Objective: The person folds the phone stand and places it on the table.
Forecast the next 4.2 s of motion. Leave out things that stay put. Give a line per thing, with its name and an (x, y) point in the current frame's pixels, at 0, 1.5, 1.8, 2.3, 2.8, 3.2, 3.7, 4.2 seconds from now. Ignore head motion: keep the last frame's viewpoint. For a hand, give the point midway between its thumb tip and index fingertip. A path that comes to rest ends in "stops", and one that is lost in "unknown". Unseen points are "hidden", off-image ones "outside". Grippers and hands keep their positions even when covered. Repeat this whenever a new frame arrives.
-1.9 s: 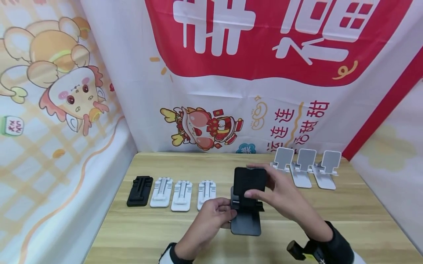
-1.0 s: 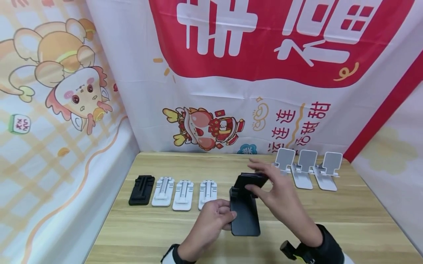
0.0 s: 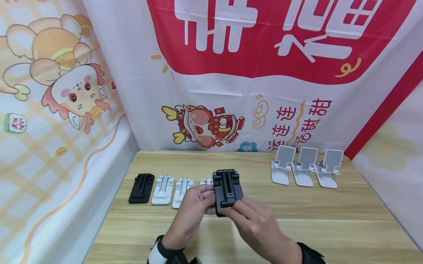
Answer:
black folding phone stand: (227, 191) (229, 199) (226, 196) (159, 218) (132, 224) (132, 223) (128, 227) (128, 227)
white folding phone stand: (283, 165) (283, 165) (283, 165) (283, 165) (278, 165) (278, 164) (266, 169) (240, 204)
left hand: (213, 190) (221, 191) (222, 200) (154, 220) (128, 231) (127, 230) (164, 197) (223, 211)
right hand: (220, 211) (233, 194) (228, 197) (260, 170) (279, 151) (281, 149) (274, 152) (244, 178)

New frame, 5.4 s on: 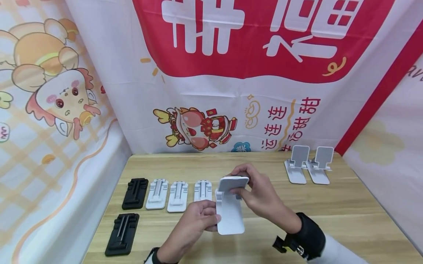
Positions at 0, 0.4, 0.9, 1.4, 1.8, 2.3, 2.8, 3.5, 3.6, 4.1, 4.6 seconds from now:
white folding phone stand: (230, 206) (228, 205) (219, 203) (215, 197) (217, 198) (219, 199) (217, 202) (181, 213) (171, 218) (154, 223) (153, 225)
white folding phone stand: (297, 164) (297, 164) (297, 164) (297, 164) (297, 164) (297, 164) (297, 164) (297, 164) (297, 164) (289, 162) (278, 165)
left hand: (218, 211) (217, 211) (209, 204) (204, 199) (204, 199) (207, 197) (210, 197) (175, 213) (166, 218) (149, 226) (171, 209)
right hand: (229, 183) (226, 183) (219, 197) (209, 212) (222, 188) (223, 192) (222, 197) (254, 168) (270, 157) (295, 149) (285, 152)

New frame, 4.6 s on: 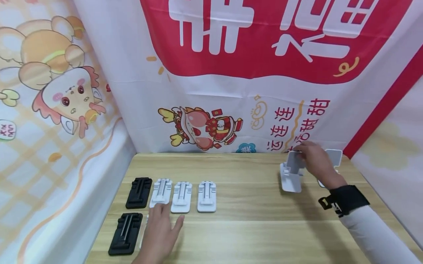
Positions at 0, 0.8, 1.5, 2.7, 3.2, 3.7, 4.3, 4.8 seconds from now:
white folding phone stand: (291, 172) (244, 215) (245, 216) (227, 201) (233, 207) (235, 205) (235, 209) (229, 206)
left hand: (175, 209) (231, 220) (233, 218) (214, 199) (219, 203) (218, 199) (225, 200) (223, 210)
right hand: (292, 154) (238, 188) (234, 192) (228, 202) (232, 201) (234, 200) (235, 205) (234, 206)

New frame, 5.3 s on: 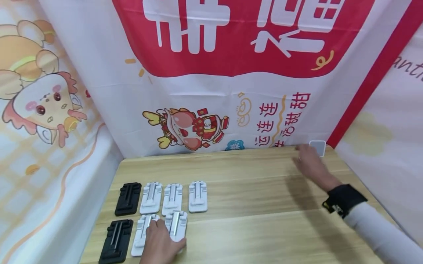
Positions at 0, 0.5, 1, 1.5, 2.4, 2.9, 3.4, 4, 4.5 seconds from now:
white folding phone stand: (176, 226) (173, 228) (174, 232) (162, 234) stops
white folding phone stand: (318, 150) (312, 159) (301, 159) (226, 190) (221, 210) (219, 216) (214, 215) (205, 202) (206, 207)
left hand: (172, 232) (169, 235) (170, 213) (213, 204) (214, 211) (214, 212) (211, 211) (199, 200) (203, 201)
right hand: (291, 154) (312, 145) (299, 145) (241, 167) (216, 194) (217, 190) (221, 192) (205, 220) (218, 191)

